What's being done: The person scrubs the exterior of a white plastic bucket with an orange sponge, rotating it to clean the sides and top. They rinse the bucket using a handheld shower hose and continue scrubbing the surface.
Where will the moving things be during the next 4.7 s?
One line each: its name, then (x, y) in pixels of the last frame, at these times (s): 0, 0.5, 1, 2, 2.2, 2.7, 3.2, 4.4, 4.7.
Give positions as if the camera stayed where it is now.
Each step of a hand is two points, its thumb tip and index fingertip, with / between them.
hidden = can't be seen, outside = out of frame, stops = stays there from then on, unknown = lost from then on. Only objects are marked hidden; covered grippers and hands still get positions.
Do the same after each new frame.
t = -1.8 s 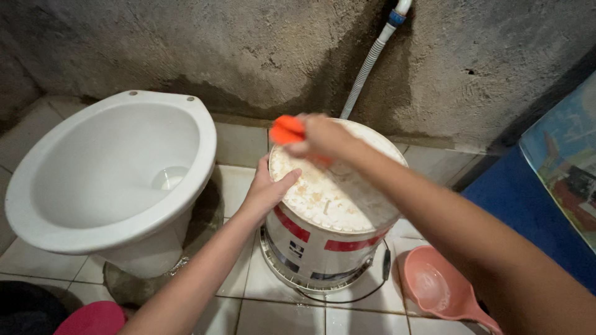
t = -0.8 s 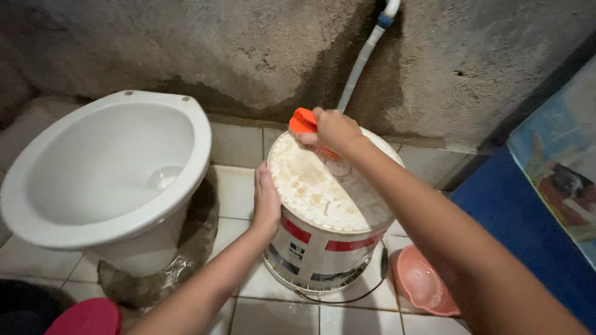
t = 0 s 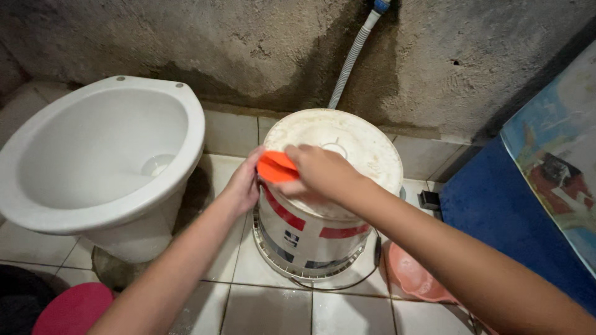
orange scrub brush: (287, 171) (304, 195) (322, 135) (338, 169) (303, 141) (367, 169) (347, 125) (444, 224) (405, 263)
left hand: (260, 149)/(269, 146) (270, 152)/(269, 145) (270, 151)/(274, 143) (263, 152)/(271, 138) (266, 153)/(269, 138) (269, 153)/(273, 138) (271, 152)/(273, 137) (340, 172)/(328, 148) (338, 173)/(328, 148)
right hand: (281, 189)/(295, 164) (310, 213)/(311, 184) (308, 150)/(324, 126) (322, 187)/(344, 159) (294, 157)/(312, 136) (352, 182)/(371, 159) (331, 133)/(351, 116) (427, 222)/(430, 219) (402, 272)/(402, 246)

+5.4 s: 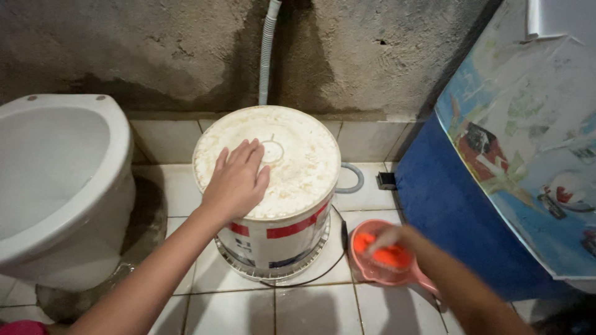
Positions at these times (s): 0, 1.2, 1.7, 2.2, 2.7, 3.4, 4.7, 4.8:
orange scrub brush: (384, 251) (305, 136) (295, 137) (298, 144) (310, 155) (330, 139) (268, 100) (251, 104)
left hand: (265, 169)/(259, 147) (221, 155)/(220, 138) (204, 151)/(208, 138) (204, 152)/(209, 139) (207, 151)/(212, 138) (206, 154)/(211, 139) (208, 151)/(205, 138) (209, 151)/(206, 137)
right hand: (373, 257)/(375, 251) (291, 150)/(315, 128) (280, 149)/(304, 130) (287, 165)/(303, 141) (305, 180)/(327, 156) (318, 158)/(340, 135) (255, 111)/(276, 90) (243, 121)/(260, 100)

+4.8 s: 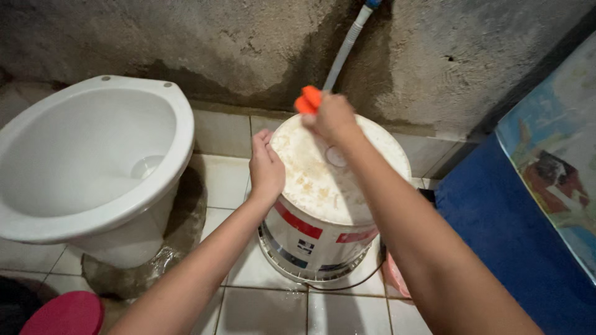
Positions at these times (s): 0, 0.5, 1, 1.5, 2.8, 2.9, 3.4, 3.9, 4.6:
orange scrub brush: (312, 104) (325, 106) (275, 127) (288, 126) (287, 126) (279, 138) (277, 140) (282, 145) (319, 189)
left hand: (269, 145)/(266, 131) (270, 146)/(267, 132) (270, 147)/(258, 136) (298, 158)/(273, 142) (290, 181)/(280, 157) (249, 142)/(279, 156) (271, 156)/(290, 157) (273, 159)/(292, 161) (288, 156)/(291, 151)
right hand: (303, 120)/(321, 101) (316, 120)/(338, 93) (268, 141)/(283, 114) (276, 137)/(289, 113) (270, 134)/(292, 116) (262, 142)/(286, 125) (265, 135)/(282, 111) (272, 140)/(289, 110) (304, 192)/(316, 158)

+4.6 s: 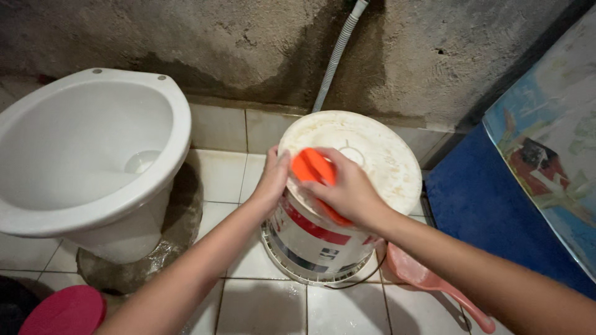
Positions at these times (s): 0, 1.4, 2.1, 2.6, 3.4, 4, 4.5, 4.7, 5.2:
orange scrub brush: (319, 181) (369, 192) (395, 146) (366, 170) (296, 99) (318, 123) (375, 115) (319, 133) (379, 124)
white plastic bucket with red stripe: (337, 199) (326, 197) (327, 193) (328, 195) (330, 192) stops
left hand: (285, 150)/(287, 145) (274, 141)/(279, 132) (292, 142)/(281, 121) (296, 144)/(283, 123) (304, 147)/(289, 124) (289, 144)/(287, 119) (284, 147)/(287, 124) (285, 149)/(284, 119) (279, 150)/(288, 126)
right hand: (304, 185)/(314, 151) (363, 215)/(356, 180) (382, 160)/(394, 133) (354, 191)/(367, 162) (285, 115)/(303, 96) (312, 137)/(329, 116) (359, 126)/(384, 110) (311, 152)/(329, 131) (363, 133)/(388, 122)

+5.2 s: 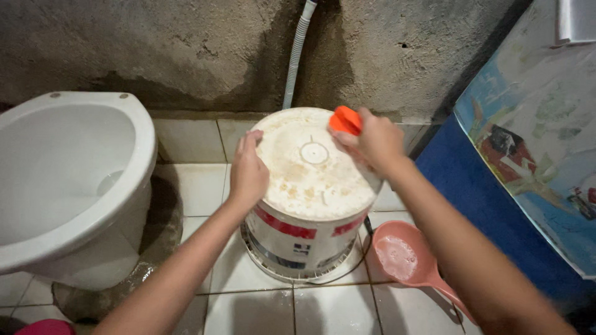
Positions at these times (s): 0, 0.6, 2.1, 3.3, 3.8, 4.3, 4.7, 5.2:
orange scrub brush: (348, 125) (366, 146) (364, 124) (359, 153) (362, 182) (350, 186) (378, 154) (382, 156)
white plastic bucket with red stripe: (310, 195) (304, 198) (308, 203) (311, 208) (315, 205) (310, 201) stops
left hand: (252, 161)/(258, 136) (239, 148)/(242, 133) (272, 173)/(258, 153) (304, 188)/(289, 164) (334, 231)/(316, 179) (321, 219)/(297, 173) (325, 221)/(306, 180) (326, 222)/(316, 188)
right hand: (332, 136)/(357, 122) (350, 163)/(368, 139) (349, 137)/(369, 123) (353, 174)/(370, 154) (361, 199)/(375, 177) (349, 205)/(363, 179) (367, 171)/(388, 153) (373, 176)/(394, 160)

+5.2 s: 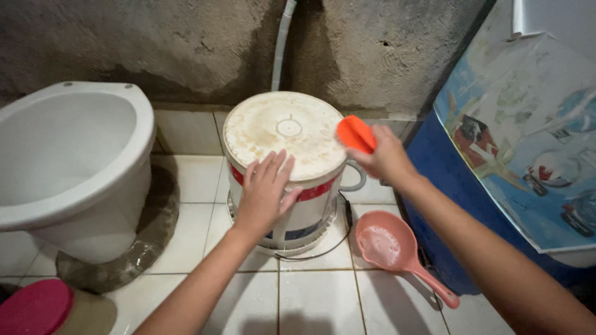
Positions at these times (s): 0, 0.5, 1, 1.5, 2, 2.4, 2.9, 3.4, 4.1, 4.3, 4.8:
orange scrub brush: (357, 138) (331, 164) (337, 168) (363, 126) (332, 146) (334, 154) (342, 128) (346, 137) (338, 125) (332, 150) (335, 129)
white plastic bucket with red stripe: (285, 174) (285, 174) (284, 169) (287, 162) (263, 162) stops
left hand: (299, 191)/(291, 158) (299, 191)/(293, 159) (308, 191)/(297, 154) (313, 189)/(302, 138) (295, 186)/(288, 135) (295, 185)/(287, 135) (294, 184)/(288, 134) (296, 184)/(289, 135) (296, 183)/(292, 136) (296, 183)/(292, 136) (296, 181)/(298, 140)
right hand: (347, 155)/(367, 142) (330, 183)/(344, 164) (332, 185)/(349, 162) (349, 140)/(367, 128) (326, 162)/(335, 139) (329, 173)/(341, 161) (331, 135)/(349, 129) (338, 149)/(350, 139) (331, 141)/(346, 118) (330, 169)/(344, 149) (328, 146)/(341, 126)

